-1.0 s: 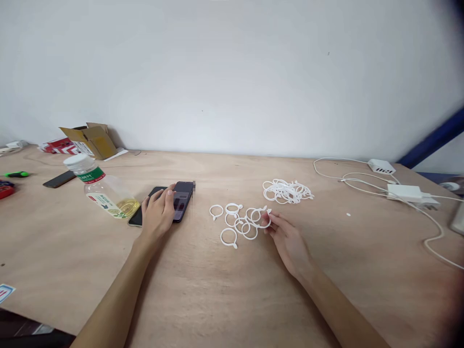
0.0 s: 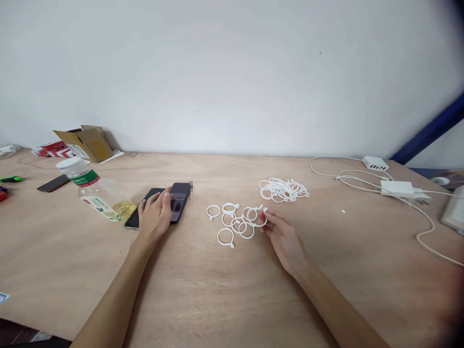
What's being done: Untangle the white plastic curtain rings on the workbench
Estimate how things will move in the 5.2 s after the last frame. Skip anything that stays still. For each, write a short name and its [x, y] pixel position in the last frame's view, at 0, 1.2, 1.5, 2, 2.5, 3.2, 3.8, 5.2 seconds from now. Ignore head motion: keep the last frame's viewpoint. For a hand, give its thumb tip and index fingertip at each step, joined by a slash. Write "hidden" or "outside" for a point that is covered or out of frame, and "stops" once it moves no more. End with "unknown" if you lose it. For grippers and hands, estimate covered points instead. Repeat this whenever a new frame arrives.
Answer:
white plastic curtain ring: hidden hidden hidden hidden hidden [289, 206] [260, 225] [261, 225]
left hand: [167, 195]/[174, 187] [263, 225]/[257, 207] [261, 226]/[256, 209] [266, 229]/[260, 212] [246, 228]/[254, 208] [255, 228]/[262, 212] [264, 229]/[264, 207] [262, 230]/[264, 225]
right hand: [265, 213]/[261, 217] [269, 213]/[265, 216] [268, 212]/[261, 209] [269, 211]/[265, 211] [273, 213]/[274, 197] [293, 200]/[290, 192] [261, 223]/[257, 211] [266, 215]/[262, 225]

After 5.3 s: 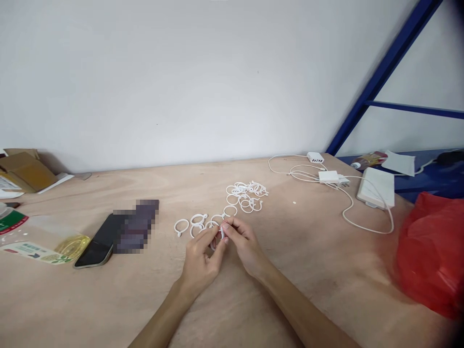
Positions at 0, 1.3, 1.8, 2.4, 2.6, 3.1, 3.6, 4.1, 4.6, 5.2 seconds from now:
white plastic curtain ring: [231, 212] [223, 219] [220, 233] hidden hidden hidden hidden hidden hidden hidden
white plastic curtain ring: hidden hidden hidden hidden hidden [255, 203] [222, 215] [215, 227] [214, 230] [222, 234]
left hand: [223, 239]/[225, 235] [223, 236]/[218, 214] [221, 236]/[217, 224] [217, 234]/[216, 221] [211, 233]/[214, 219] [214, 233]/[217, 219] [219, 235]/[220, 219] [219, 233]/[220, 218] [218, 232]/[221, 221] [225, 239]/[228, 234]
right hand: [222, 223]/[223, 234] [229, 214]/[224, 220] [226, 217]/[220, 223] [234, 213]/[230, 214] [243, 216]/[243, 208] [255, 202]/[254, 207] [227, 218]/[227, 222] [214, 238]/[215, 222] [214, 241]/[208, 217] [223, 225]/[216, 233]

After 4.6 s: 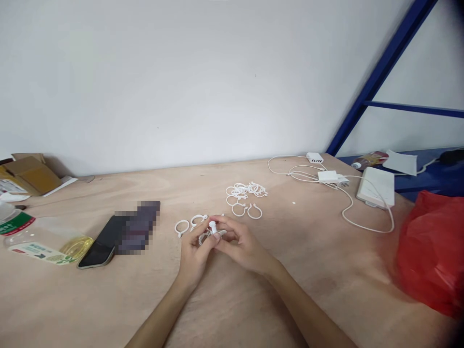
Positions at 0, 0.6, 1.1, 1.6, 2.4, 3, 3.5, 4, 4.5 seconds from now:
white plastic curtain ring: [254, 212] [254, 212] [254, 212] [251, 208] [218, 234] [219, 241] hidden hidden hidden
white plastic curtain ring: [239, 210] [239, 210] [239, 210] [239, 210] [239, 210] [239, 210] [238, 212] [208, 221] [214, 227]
left hand: [217, 231]/[220, 221] [225, 239]/[228, 234] [222, 237]/[224, 228] [219, 233]/[218, 219] [223, 238]/[217, 224] [226, 240]/[220, 232] [214, 235]/[213, 217] [213, 225]/[217, 219] [219, 234]/[213, 215]
right hand: [213, 240]/[208, 217] [222, 225]/[215, 233] [230, 218]/[227, 224] [244, 210]/[243, 216] [228, 218]/[222, 220] [222, 221]/[221, 230] [241, 221]/[239, 218] [217, 229]/[213, 230] [226, 217]/[219, 218]

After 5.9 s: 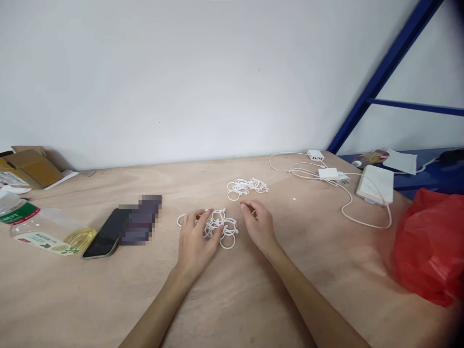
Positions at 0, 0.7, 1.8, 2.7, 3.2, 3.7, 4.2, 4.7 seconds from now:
white plastic curtain ring: [233, 195] [239, 207] [223, 225] hidden hidden hidden hidden hidden
white plastic curtain ring: hidden hidden hidden hidden [241, 204] [261, 199] [228, 224] [220, 227]
left hand: [219, 225]/[214, 210] [222, 228]/[221, 214] [222, 231]/[222, 217] [219, 229]/[219, 213] [217, 229]/[221, 212] [219, 228]/[222, 215] [226, 229]/[222, 213] [227, 231]/[221, 217]
right hand: [242, 205]/[237, 204] [235, 213]/[234, 208] [226, 215]/[221, 216] [236, 209]/[232, 201] [238, 212]/[238, 205] [264, 193]/[260, 198] [224, 220]/[227, 215] [223, 218]/[222, 216]

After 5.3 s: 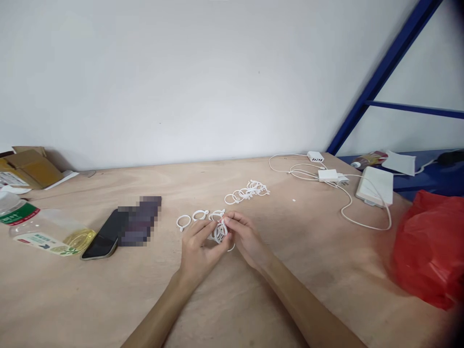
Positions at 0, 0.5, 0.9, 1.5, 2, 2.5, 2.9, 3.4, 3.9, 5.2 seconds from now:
white plastic curtain ring: [230, 199] [230, 199] [238, 212] [236, 219] [236, 219] [236, 219] [236, 219] [236, 219] [236, 219] [229, 219]
white plastic curtain ring: hidden hidden hidden [257, 197] [219, 222] [219, 226] [221, 225] hidden hidden hidden
white plastic curtain ring: hidden hidden hidden [246, 203] [246, 203] [246, 203] [246, 203] [242, 215] [236, 211] [239, 269]
left hand: [226, 232]/[223, 223] [217, 231]/[218, 212] [217, 230]/[219, 214] [219, 230]/[222, 216] [223, 229]/[222, 217] [226, 233]/[222, 216] [226, 232]/[222, 216] [215, 235]/[220, 213] [219, 231]/[222, 216] [218, 229]/[224, 217]
right hand: [223, 217]/[223, 225] [229, 215]/[225, 202] [233, 215]/[232, 216] [253, 196]/[252, 202] [219, 230]/[221, 233] [226, 215]/[220, 217] [228, 212]/[225, 217] [245, 212]/[240, 211] [239, 208]/[236, 210] [239, 217]/[235, 216]

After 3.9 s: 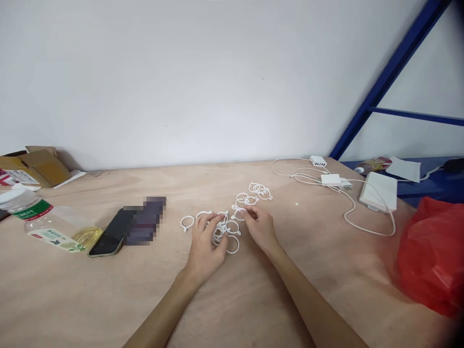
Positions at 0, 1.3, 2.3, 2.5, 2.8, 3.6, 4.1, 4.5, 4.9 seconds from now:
white plastic curtain ring: [240, 213] [242, 269] stops
left hand: [223, 232]/[226, 217] [222, 230]/[228, 218] [229, 231]/[220, 215] [227, 232]/[224, 215] [230, 235]/[226, 214] [185, 206]/[182, 196] [236, 233]/[223, 216] [237, 237]/[225, 224] [232, 234]/[223, 226]
right hand: [243, 209]/[240, 211] [242, 219]/[238, 217] [227, 216]/[226, 229] [229, 215]/[228, 227] [232, 213]/[227, 211] [234, 210]/[231, 210] [232, 212]/[228, 212] [229, 216]/[226, 214] [230, 216]/[224, 218]

